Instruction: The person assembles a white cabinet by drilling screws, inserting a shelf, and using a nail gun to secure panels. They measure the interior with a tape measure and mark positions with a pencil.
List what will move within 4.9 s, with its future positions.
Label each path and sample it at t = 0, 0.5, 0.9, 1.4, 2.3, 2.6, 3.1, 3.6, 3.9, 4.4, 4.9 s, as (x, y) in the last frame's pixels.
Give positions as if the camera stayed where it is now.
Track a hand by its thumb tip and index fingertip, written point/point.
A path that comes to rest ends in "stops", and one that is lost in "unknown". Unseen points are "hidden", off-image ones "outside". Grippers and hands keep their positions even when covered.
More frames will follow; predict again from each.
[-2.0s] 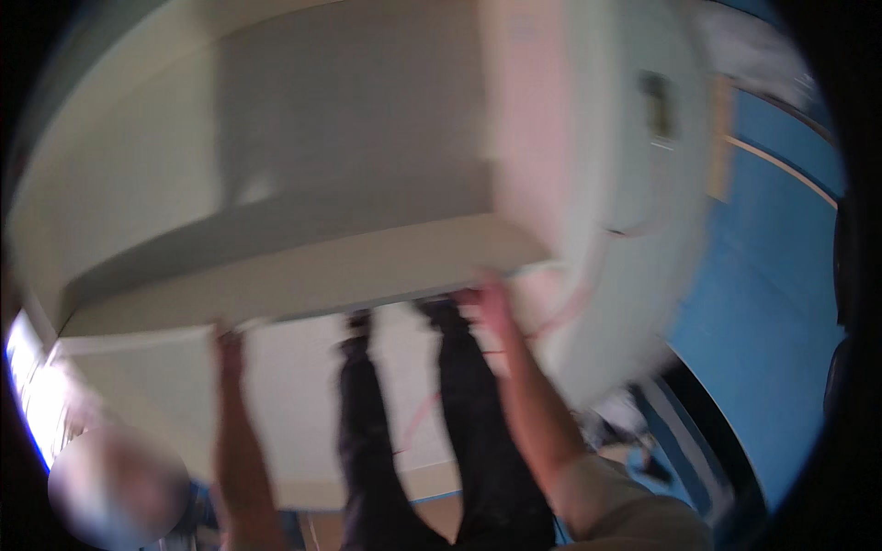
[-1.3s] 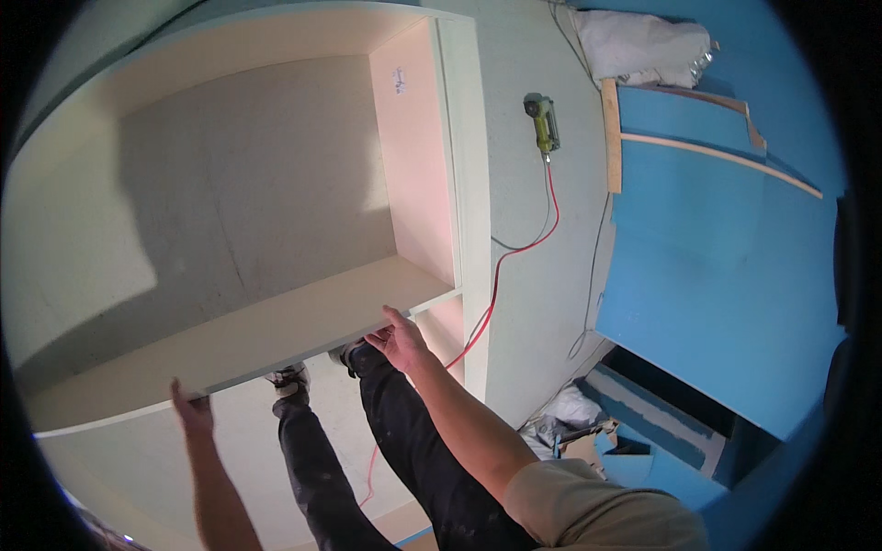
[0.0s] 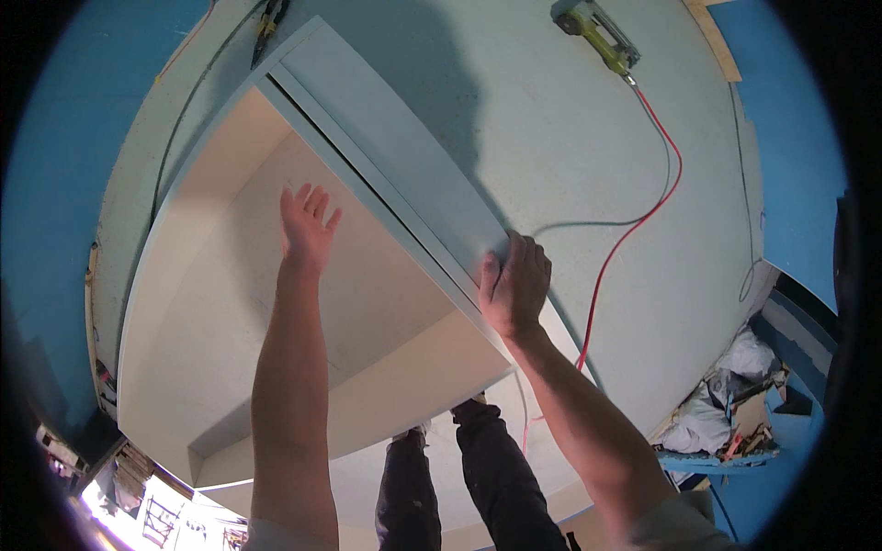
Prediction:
left hand: (283, 186)/(308, 185) (291, 106)/(324, 97) (387, 196)/(369, 188) (385, 199)/(365, 194) (346, 486)/(337, 479) outside outside outside outside outside outside
right hand: (488, 252)/(508, 231) (484, 257)/(507, 234) (490, 257)/(503, 240) (487, 292)/(499, 270) (575, 456)/(579, 451) (615, 506)/(616, 502) (597, 543)/(597, 529) outside outside (233, 532)/(236, 534) outside/(208, 548)

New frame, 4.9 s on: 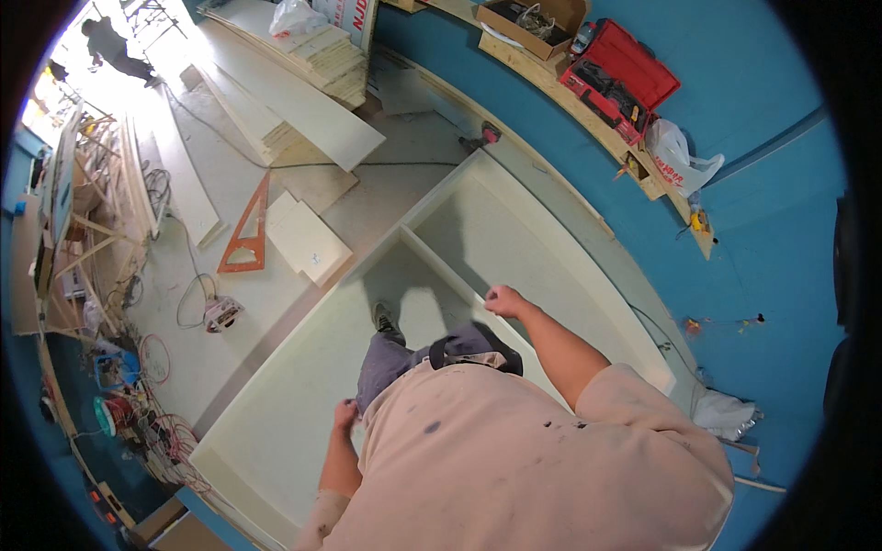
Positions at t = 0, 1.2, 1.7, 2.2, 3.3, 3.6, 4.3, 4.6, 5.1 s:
left hand: (351, 401)/(351, 402) (307, 331)/(307, 333) (587, 426)/(622, 382) unknown
right hand: (482, 305)/(484, 302) (494, 369)/(496, 368) (431, 525)/(425, 525) (425, 544)/(421, 544) (625, 536)/(621, 535) (640, 537)/(637, 538) (670, 499)/(669, 497) (655, 524)/(653, 524) (636, 466)/(636, 458)

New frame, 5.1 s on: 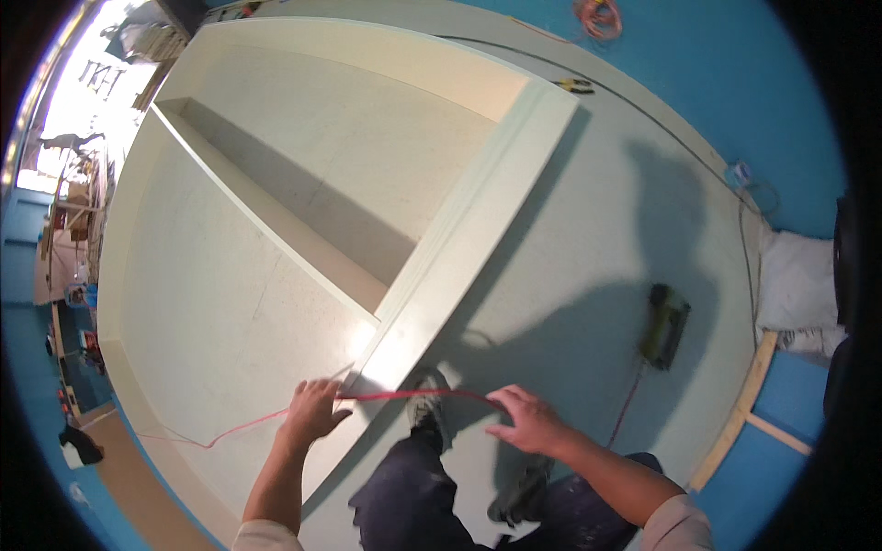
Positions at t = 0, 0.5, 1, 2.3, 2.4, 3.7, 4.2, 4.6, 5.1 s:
green pneumatic nail gun: (664, 325) (664, 325) (664, 325) (506, 336) (503, 336) (469, 365) (468, 363) (475, 365) hidden
red air hose: (413, 393) (451, 448) (314, 435) stops
left hand: (347, 408)/(337, 385) (382, 505)/(384, 493) (320, 359)/(326, 353) (401, 317)/(399, 302) (404, 316)/(403, 303) (378, 296)/(382, 280) (376, 297)/(386, 284) (374, 297)/(383, 285) (350, 254)/(360, 249)
right hand: (489, 436)/(495, 405) (491, 437)/(483, 436) (621, 316)/(630, 305) (537, 360)/(521, 334) (535, 363)/(517, 333) (498, 344)/(476, 320) (497, 340)/(476, 316) (499, 340)/(488, 320) (489, 326)/(481, 315)

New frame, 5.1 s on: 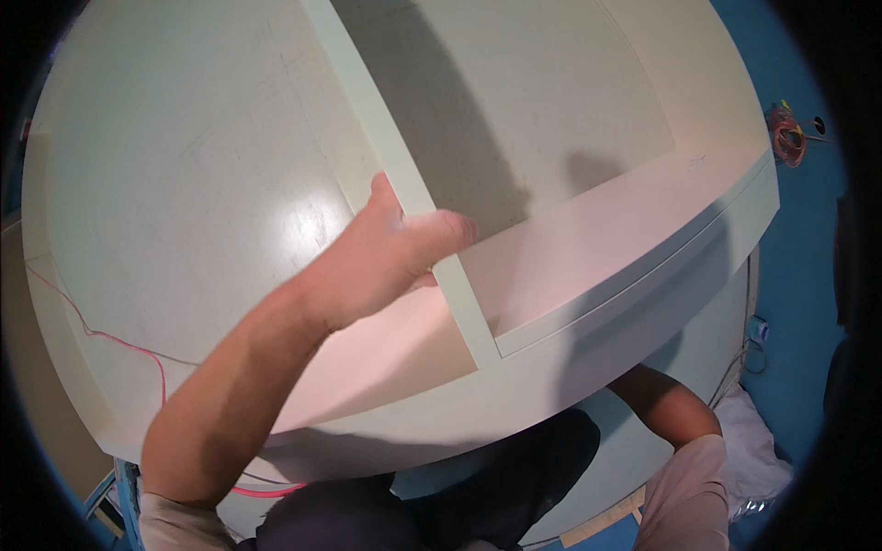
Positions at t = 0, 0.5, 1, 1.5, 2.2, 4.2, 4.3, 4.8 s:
green pneumatic nail gun: hidden hidden hidden (550, 400) (654, 444) hidden hidden hidden
red air hose: (262, 493) (262, 493) (262, 493) (262, 493) (262, 493) outside hidden hidden
left hand: (478, 234)/(471, 210) (485, 227)/(473, 188) (489, 227)/(479, 211) (450, 238)/(426, 203) (604, 257)/(571, 158) unknown
right hand: (528, 366)/(526, 346) (531, 360)/(529, 341) (535, 356)/(532, 339) (564, 364)/(564, 348) (637, 471)/(665, 458) unknown

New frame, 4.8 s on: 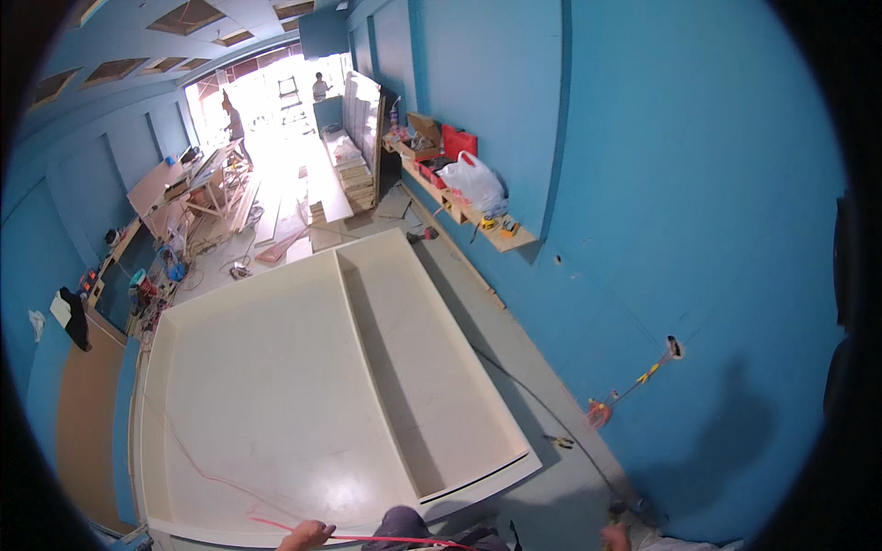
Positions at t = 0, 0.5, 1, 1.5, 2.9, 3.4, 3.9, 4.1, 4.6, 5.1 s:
green pneumatic nail gun: (623, 515) (550, 478) (543, 398) (480, 311) (329, 156) (308, 168) (304, 167) (314, 177) (333, 225) (339, 238)
red air hose: (365, 539) (412, 502) (404, 404) (368, 345) (310, 190) (299, 193) (330, 216) (364, 235) stops
left hand: (335, 528)/(324, 532) (373, 509)/(376, 520) (382, 407)/(382, 420) (343, 359)/(347, 368) (326, 247)/(328, 248) (351, 208)/(354, 211) (345, 198)/(349, 204) (372, 221)/(375, 227) (349, 262)/(343, 267) (346, 264)/(343, 268)
right hand: (612, 517)/(611, 527) (548, 482)/(554, 487) (523, 398)/(529, 405) (479, 317)/(486, 321) (329, 159)/(331, 159) (309, 168)/(310, 169) (304, 167)/(304, 167) (314, 176)/(315, 176) (335, 224)/(335, 224) (339, 235)/(339, 239)

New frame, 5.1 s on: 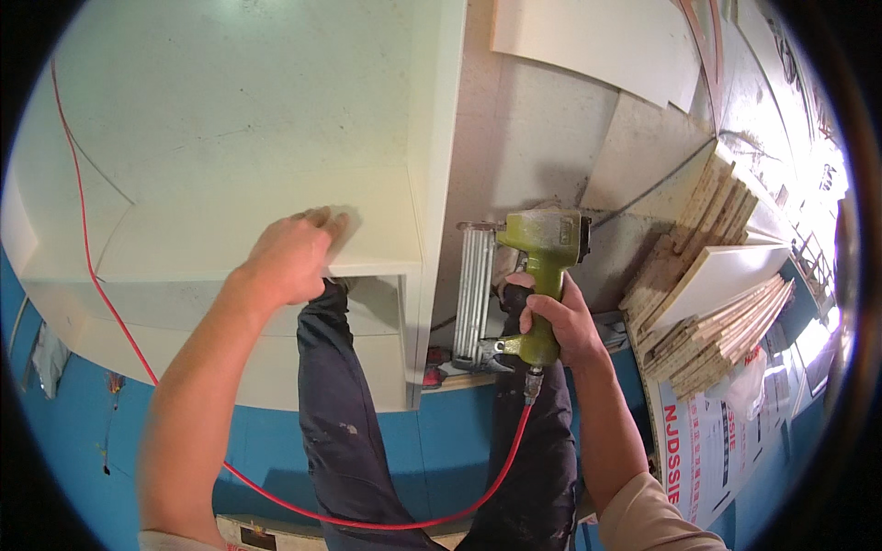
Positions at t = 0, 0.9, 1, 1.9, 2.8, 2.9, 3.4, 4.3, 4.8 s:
green pneumatic nail gun: (526, 282) (498, 313) (498, 311) (502, 305) (496, 251) (490, 244) (478, 229) (480, 230) (533, 274)
left hand: (305, 266)/(334, 219) (292, 260)/(331, 215) (292, 260)/(331, 214) (290, 259)/(331, 213) (288, 262)/(327, 216) (286, 265)/(325, 216) (284, 268)/(325, 213) (283, 267)/(323, 214) (304, 262)/(327, 214)
right hand: (533, 299)/(528, 274) (519, 330)/(496, 291) (520, 330)/(496, 291) (522, 326)/(499, 283) (512, 261)/(495, 236) (505, 252)/(488, 227) (490, 240)/(475, 212) (493, 237)/(481, 212) (548, 278)/(541, 267)

